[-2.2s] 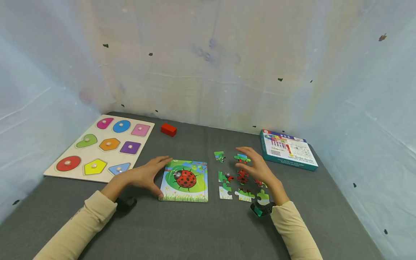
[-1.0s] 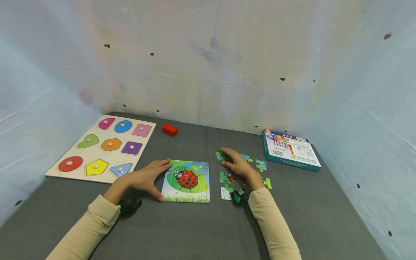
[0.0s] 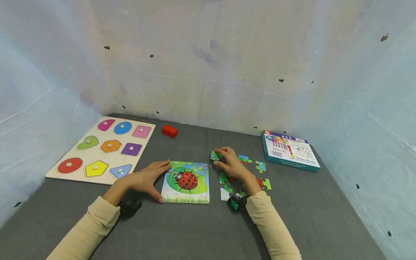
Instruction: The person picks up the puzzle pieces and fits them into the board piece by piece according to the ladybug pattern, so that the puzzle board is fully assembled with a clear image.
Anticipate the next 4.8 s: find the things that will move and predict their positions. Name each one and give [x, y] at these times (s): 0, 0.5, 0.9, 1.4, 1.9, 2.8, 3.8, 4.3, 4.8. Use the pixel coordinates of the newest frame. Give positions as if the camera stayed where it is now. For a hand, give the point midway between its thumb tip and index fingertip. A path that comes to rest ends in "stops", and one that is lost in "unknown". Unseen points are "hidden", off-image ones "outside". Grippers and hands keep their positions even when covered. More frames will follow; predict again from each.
green corner puzzle piece: [215, 156] [196, 163] [183, 168] [175, 167] stops
right hand: [212, 158] [192, 165] [179, 171] [173, 171] [170, 171] [173, 171] [174, 169] unknown

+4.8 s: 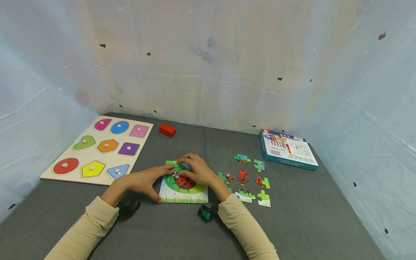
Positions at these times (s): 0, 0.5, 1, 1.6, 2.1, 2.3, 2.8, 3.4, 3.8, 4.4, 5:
blue and green edge puzzle piece: [242, 158] [242, 158] [242, 158] [241, 158] [240, 159] [234, 158] [212, 159] [192, 166] [186, 168] stops
left hand: [165, 186] [165, 186] [166, 186] [166, 186] [165, 186] [166, 186] [168, 184] [168, 185] [168, 185] [172, 183] [173, 182]
right hand: [175, 168] [212, 157] [238, 159] [241, 160] [239, 160] [233, 160] [212, 162] [191, 168] [185, 172] stops

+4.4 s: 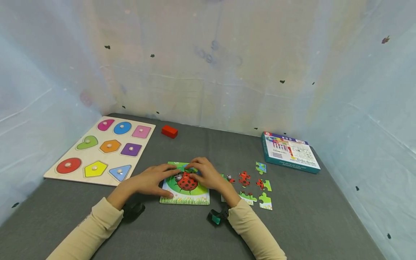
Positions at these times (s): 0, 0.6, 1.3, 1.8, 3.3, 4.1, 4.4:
right hand: [184, 173] [184, 173] [184, 173] [184, 175] [254, 163] [259, 168] [258, 168]

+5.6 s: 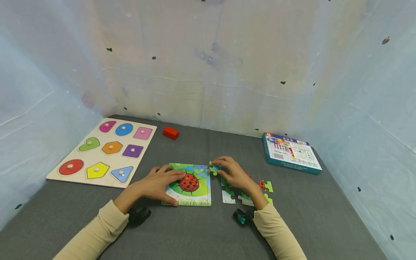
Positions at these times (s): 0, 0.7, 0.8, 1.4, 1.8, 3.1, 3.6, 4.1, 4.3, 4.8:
blue and green corner puzzle piece: [214, 168] [201, 172] stops
right hand: [212, 168] [199, 174] [199, 174] [198, 174] [198, 174] [195, 179] stops

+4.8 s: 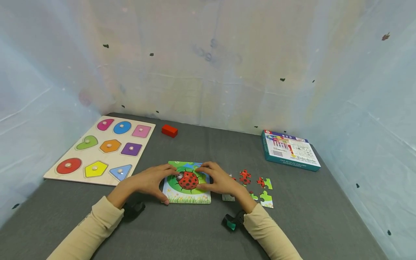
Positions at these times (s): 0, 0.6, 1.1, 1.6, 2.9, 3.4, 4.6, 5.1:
ladybug head puzzle piece: [232, 177] [229, 177] [227, 177] [226, 177] [176, 179] stops
right hand: [194, 180] [208, 173] [225, 178] [224, 180] [176, 183] stops

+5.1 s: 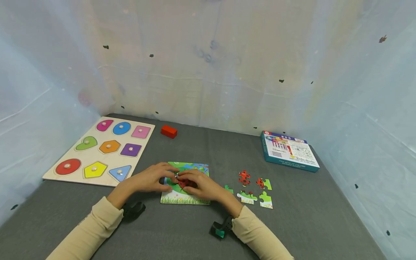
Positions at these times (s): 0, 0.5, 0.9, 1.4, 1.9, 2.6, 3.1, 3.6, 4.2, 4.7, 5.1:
red spotted puzzle piece: [244, 177] [244, 177] [244, 177] [244, 177] [244, 177] [244, 177] [243, 177] [226, 173] [194, 177] [188, 180] [188, 180]
right hand: [177, 185] [185, 180] [210, 173] [232, 172] [241, 175] [243, 178] [242, 178] [225, 175] [194, 179] [187, 184] [186, 185]

